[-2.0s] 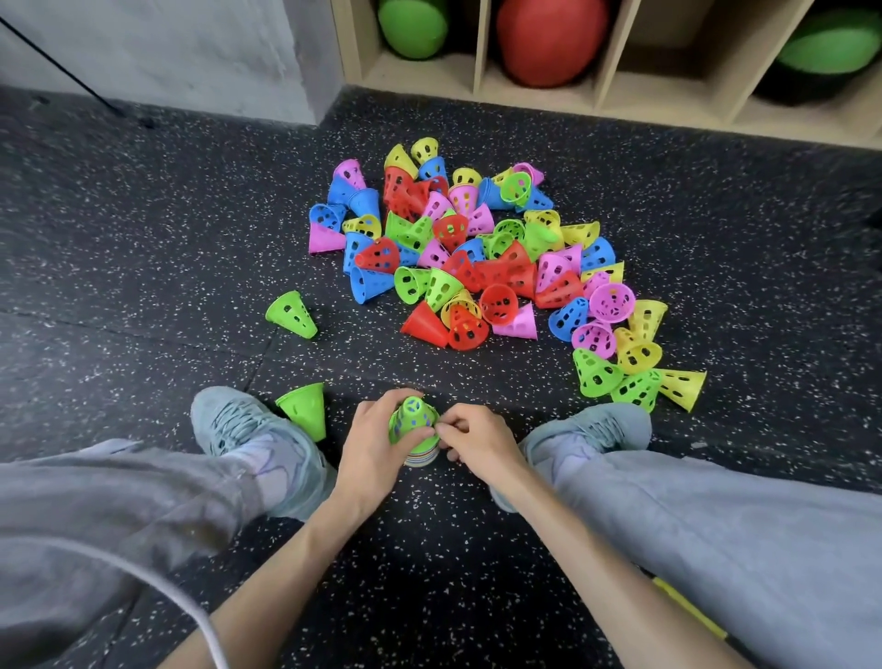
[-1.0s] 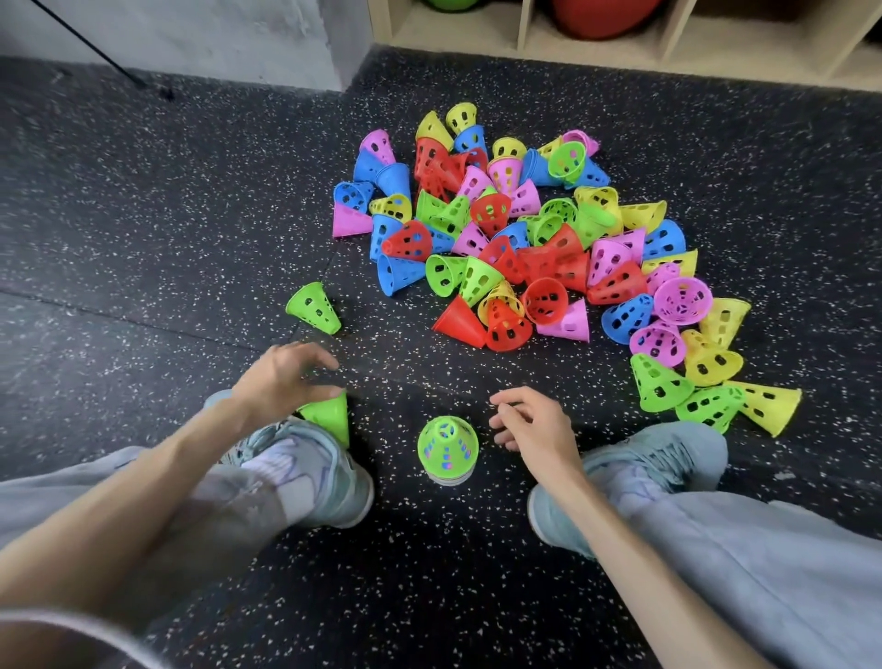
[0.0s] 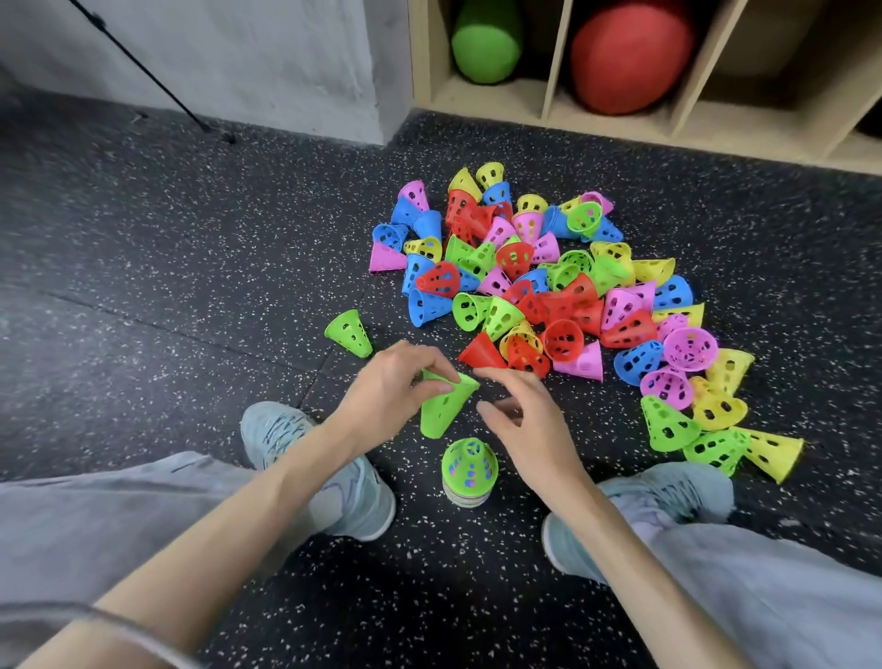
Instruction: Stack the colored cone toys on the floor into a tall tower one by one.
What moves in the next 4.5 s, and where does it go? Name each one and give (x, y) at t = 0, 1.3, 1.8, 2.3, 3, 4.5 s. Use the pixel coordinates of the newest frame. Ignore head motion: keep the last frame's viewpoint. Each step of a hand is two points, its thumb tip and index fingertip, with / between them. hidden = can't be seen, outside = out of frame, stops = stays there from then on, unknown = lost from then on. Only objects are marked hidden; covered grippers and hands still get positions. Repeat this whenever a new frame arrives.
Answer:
green perforated cone: (445, 401) (559, 377) (555, 380) (569, 366) (541, 377) (532, 265)
red perforated cone: (481, 353) (493, 354) (471, 366) (488, 384) (513, 398) (498, 279)
left hand: (450, 388)/(452, 380) (490, 348)/(482, 317) (455, 355)/(465, 352) (479, 363)/(485, 359) (514, 369)/(521, 372) (477, 270)/(468, 238)
right hand: (478, 403)/(471, 375) (566, 390)/(576, 395) (564, 394)/(573, 397) (581, 380)/(589, 384) (548, 394)/(545, 388) (522, 289)/(524, 272)

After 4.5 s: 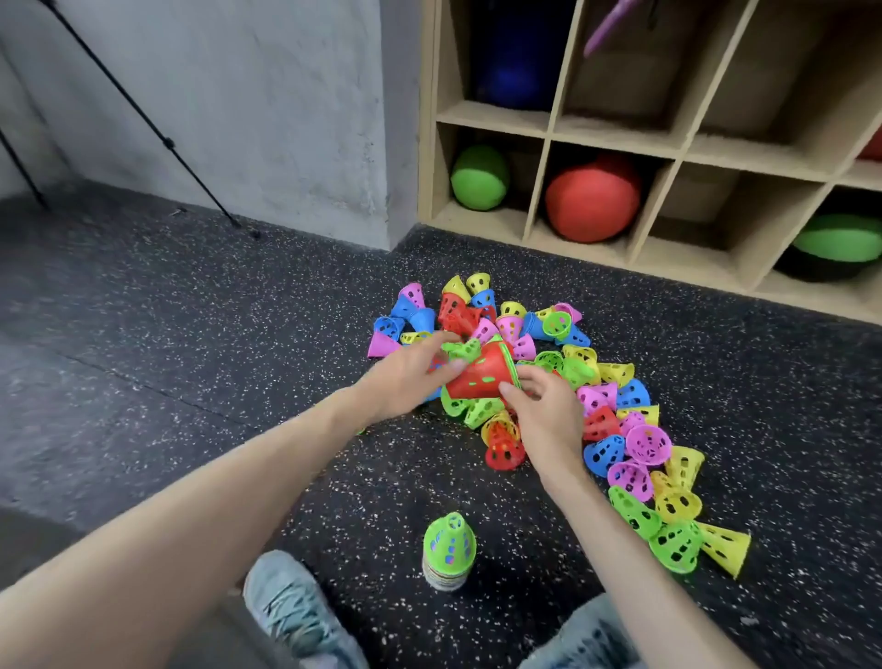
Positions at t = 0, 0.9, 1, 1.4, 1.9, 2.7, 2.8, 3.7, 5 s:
green perforated cone: (507, 363) (479, 339) (485, 332) (507, 329) (565, 328) (617, 474) (611, 474) (538, 442) (439, 390)
red perforated cone: (481, 372) (462, 340) (467, 333) (488, 330) (539, 335) (609, 476) (603, 476) (532, 441) (435, 393)
blue perforated cone: (422, 320) (422, 320) (426, 321) (438, 302) (487, 370) (575, 483) (576, 479) (515, 444) (426, 397)
left hand: (464, 364)/(458, 338) (423, 318)/(424, 305) (423, 317)/(424, 309) (439, 292)/(444, 291) (497, 360)/(504, 357) (594, 471)/(600, 472) (595, 467)/(600, 466) (523, 476)/(543, 416) (443, 412)/(428, 376)
right hand: (499, 381)/(501, 369) (472, 347)/(474, 344) (477, 340)/(480, 337) (499, 337)/(503, 333) (557, 344)/(558, 338) (607, 491)/(603, 476) (599, 489)/(595, 473) (521, 449)/(525, 430) (484, 335)/(481, 328)

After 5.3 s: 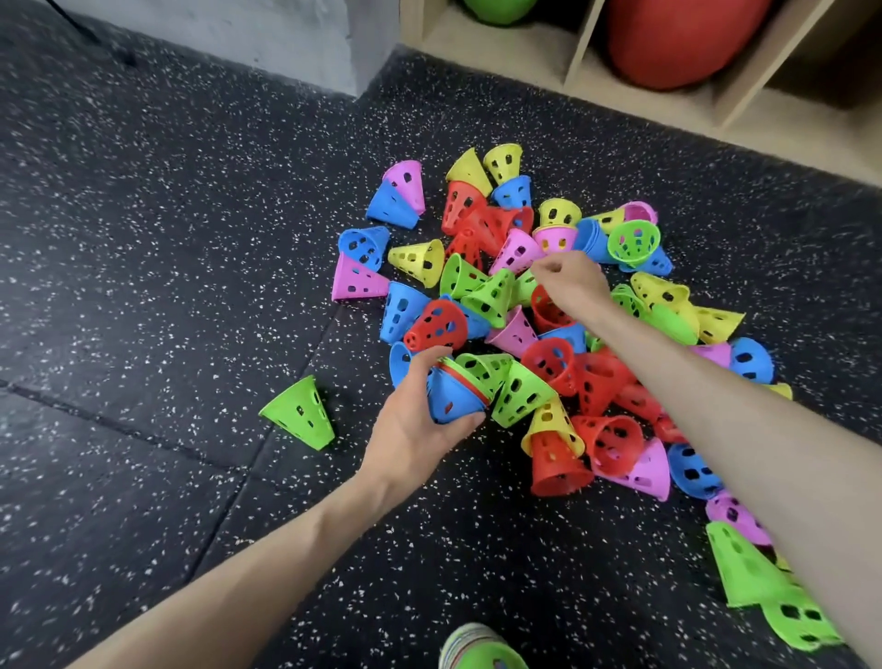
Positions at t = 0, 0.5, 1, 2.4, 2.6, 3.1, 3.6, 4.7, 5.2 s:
green perforated cone: (467, 377) (460, 403) (470, 429) (683, 539) (688, 546) (702, 550) (683, 536) (717, 588) outside
red perforated cone: (463, 382) (454, 408) (464, 433) (674, 541) (680, 548) (692, 553) (674, 540) (706, 594) outside
blue perforated cone: (449, 395) (442, 418) (448, 440) (649, 545) (655, 552) (668, 557) (652, 546) (676, 605) outside
yellow perforated cone: (800, 537) (800, 537) (800, 537) (835, 503) (878, 467) outside (848, 509) (834, 554) outside
yellow perforated cone: (839, 495) (839, 495) (839, 495) (839, 495) (839, 495) (839, 495) (833, 526) (816, 578) hidden
left hand: (480, 416)/(450, 353) (470, 442)/(441, 374) (473, 467)/(456, 398) (683, 585)/(668, 486) (686, 593)/(674, 494) (701, 600)/(691, 504) (683, 584)/(669, 490) (733, 667)/(680, 529) outside
right hand: (536, 269)/(530, 279) (565, 307)/(557, 288) (608, 391)/(597, 382) outside outside outside outside/(876, 500) outside outside

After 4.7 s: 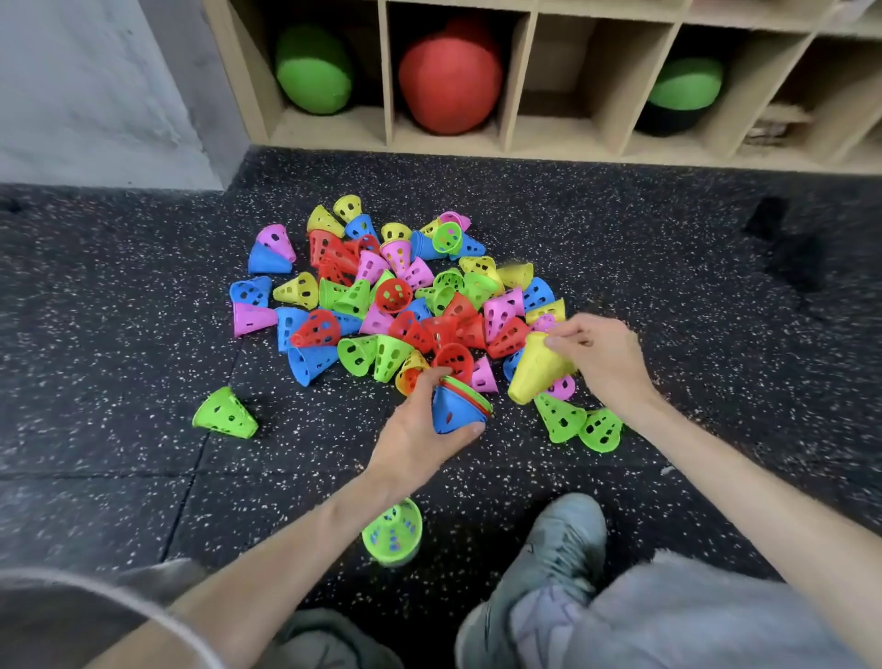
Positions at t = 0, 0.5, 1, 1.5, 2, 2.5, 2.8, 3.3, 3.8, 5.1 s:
green perforated cone: (471, 392) (544, 431) (534, 444) (503, 396) (440, 317) (382, 298) (372, 284) (404, 241) (409, 241) (354, 297)
red perforated cone: (467, 397) (539, 435) (530, 448) (499, 399) (437, 322) (380, 303) (371, 288) (402, 245) (407, 245) (353, 304)
blue perforated cone: (455, 410) (524, 445) (517, 458) (493, 410) (432, 332) (379, 315) (369, 301) (398, 256) (404, 257) (349, 320)
yellow perforated cone: (542, 361) (552, 428) (548, 446) (512, 394) (434, 308) (376, 288) (366, 274) (396, 232) (401, 230) (344, 290)
pink perforated cone: (453, 221) (453, 221) (453, 221) (453, 221) (453, 221) (453, 221) (453, 221) (453, 221) (452, 223) (401, 254)
left hand: (484, 426)/(451, 372) (552, 476)/(523, 398) (554, 487)/(536, 412) (523, 434)/(501, 369) (455, 344)/(427, 292) (397, 315)/(367, 279) (387, 300)/(356, 269) (413, 260)/(390, 228) (419, 258)/(396, 227) (385, 327)/(338, 272)
right hand: (548, 337)/(545, 338) (544, 423)/(552, 422) (551, 454)/(539, 438) (523, 419)/(504, 390) (448, 314)/(438, 305) (458, 263)/(447, 264) (447, 245)/(434, 247) (443, 223)/(438, 227) (451, 221)/(448, 222) (418, 243)/(422, 266)

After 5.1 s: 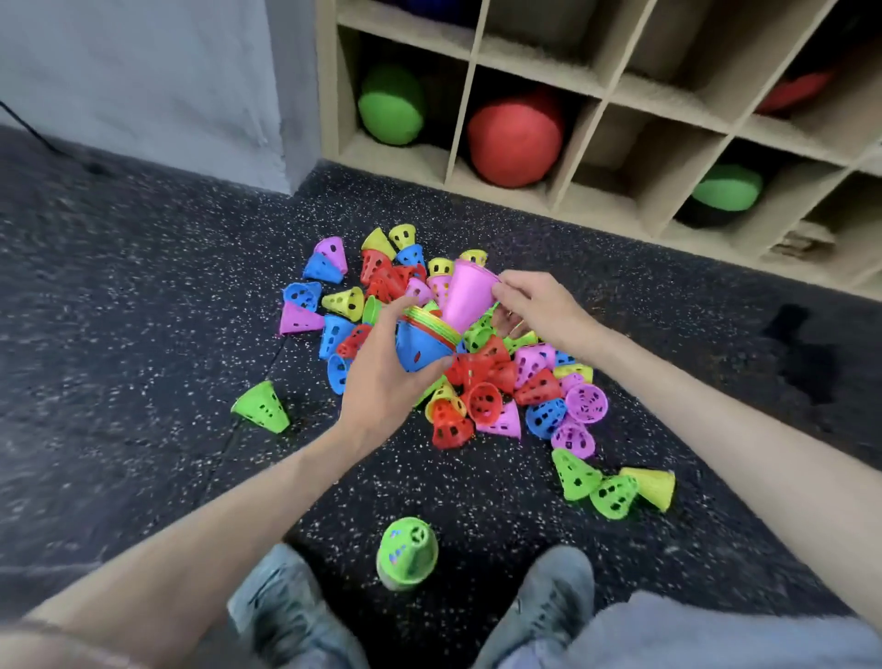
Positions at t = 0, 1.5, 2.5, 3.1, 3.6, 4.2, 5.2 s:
blue perforated cone: (420, 346) (385, 479) (417, 545) stops
pink perforated cone: (469, 294) (426, 511) hidden hidden hidden hidden hidden
yellow perforated cone: (444, 403) (444, 403) (444, 403) (444, 403) (444, 403) (447, 405) (441, 426)
red perforated cone: (451, 428) (451, 428) (451, 428) (451, 428) (451, 428) (451, 428) (457, 457)
left hand: (453, 360)/(422, 302) (403, 497)/(375, 445) (430, 561)/(443, 519) (450, 498)/(440, 445) (439, 439)/(430, 409) (447, 423)/(439, 398) (455, 452)/(448, 434)
right hand: (495, 290)/(497, 311) (431, 541)/(440, 512) (461, 550)/(449, 534) (495, 483)/(481, 470) (515, 463)/(501, 453) (528, 465)/(512, 454) (462, 429)/(455, 421)

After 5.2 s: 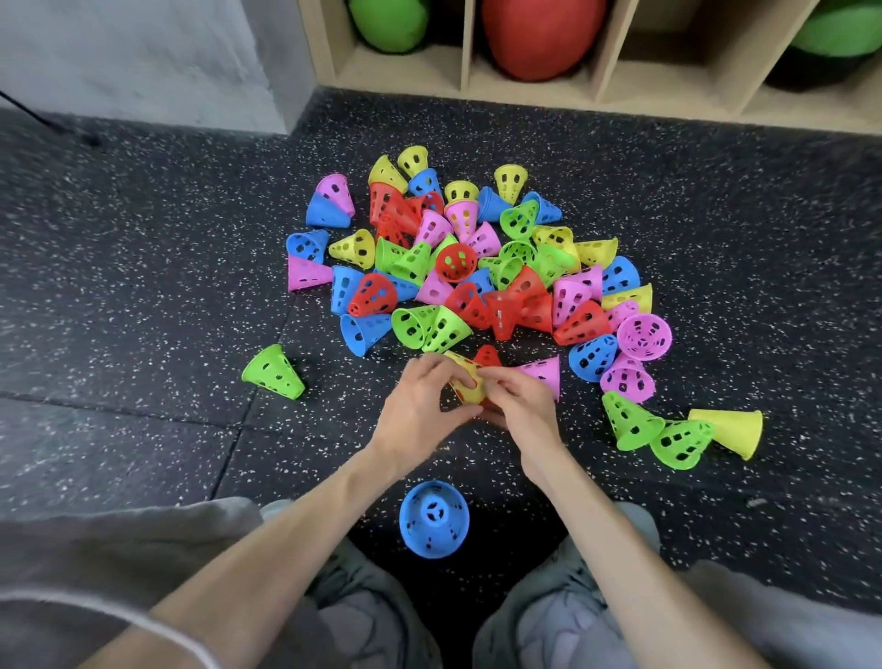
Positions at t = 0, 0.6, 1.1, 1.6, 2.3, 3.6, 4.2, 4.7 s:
yellow perforated cone: (464, 378) (414, 422) (429, 421) (413, 430) (423, 430) (522, 411) (528, 421) (528, 411)
red perforated cone: (488, 410) (436, 416) (447, 419) (428, 428) (437, 426) (542, 411) (545, 420) (544, 406)
blue perforated cone: (593, 357) (593, 357) (593, 357) (589, 359) (543, 391) (552, 412) (555, 422) (552, 407)
green perforated cone: (630, 421) (630, 421) (630, 421) (630, 421) (630, 421) (627, 424) (618, 414) (565, 392)
left hand: (478, 409)/(469, 388) (435, 447)/(433, 380) (451, 441)/(442, 396) (437, 449)/(421, 410) (449, 450)/(431, 406) (555, 445)/(552, 376) (558, 451)/(556, 385) (560, 438)/(547, 368)
right hand: (485, 382)/(476, 372) (430, 422)/(426, 376) (553, 366)/(540, 352) (607, 354)/(595, 332) (560, 385)/(557, 364) (648, 449)/(628, 430) (635, 425)/(627, 408) (581, 399)/(576, 359)

